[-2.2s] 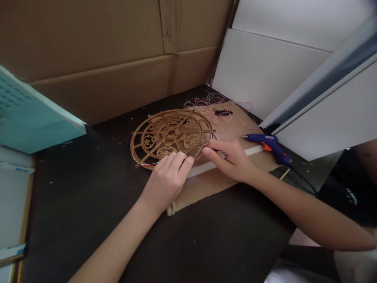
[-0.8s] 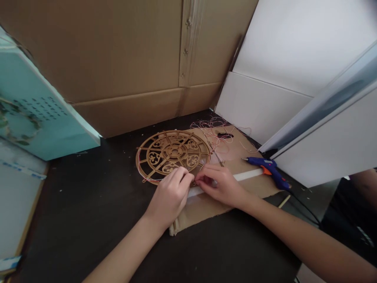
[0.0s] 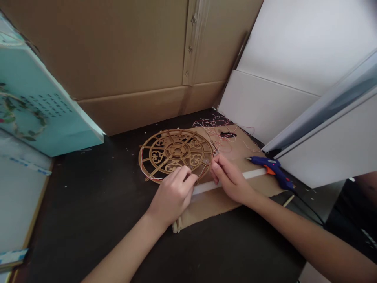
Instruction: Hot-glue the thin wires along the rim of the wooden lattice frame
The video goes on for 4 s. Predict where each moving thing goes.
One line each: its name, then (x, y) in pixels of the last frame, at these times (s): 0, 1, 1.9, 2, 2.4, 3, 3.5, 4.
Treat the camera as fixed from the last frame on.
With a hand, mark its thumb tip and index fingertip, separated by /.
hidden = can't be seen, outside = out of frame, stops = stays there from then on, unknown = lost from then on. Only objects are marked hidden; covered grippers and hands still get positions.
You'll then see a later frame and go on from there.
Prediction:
right hand: (212, 166)/(214, 173) (210, 174)/(213, 174) (209, 178)/(211, 176) (208, 178)/(211, 176) (208, 177)/(210, 175) (207, 172)/(205, 172) (205, 174)/(210, 173) (206, 176)/(209, 175)

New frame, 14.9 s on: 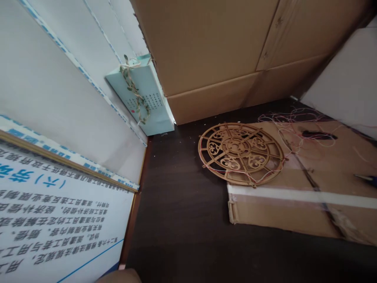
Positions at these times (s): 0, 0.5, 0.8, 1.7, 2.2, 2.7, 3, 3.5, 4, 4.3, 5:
round wooden lattice frame: (240, 152) (240, 152) (240, 152) (240, 152) (240, 152) (240, 152) (242, 144) (237, 144) (240, 141) (239, 141) (248, 134)
thin red and white wires: (271, 171) (271, 171) (272, 164) (267, 173) (269, 168) (268, 168) (265, 169) (265, 169) (264, 168) (263, 167) (266, 161)

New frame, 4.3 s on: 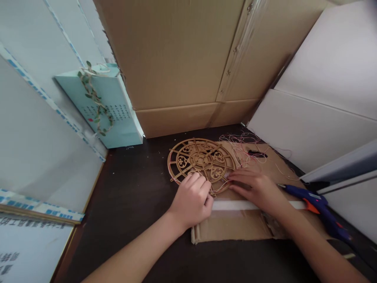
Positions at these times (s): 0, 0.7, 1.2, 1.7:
round wooden lattice frame: (201, 164) (207, 158) stops
thin red and white wires: (223, 186) (225, 180) stops
left hand: (207, 191)/(208, 196) (203, 187)/(207, 190) (203, 186)/(208, 185) (203, 184)/(205, 182)

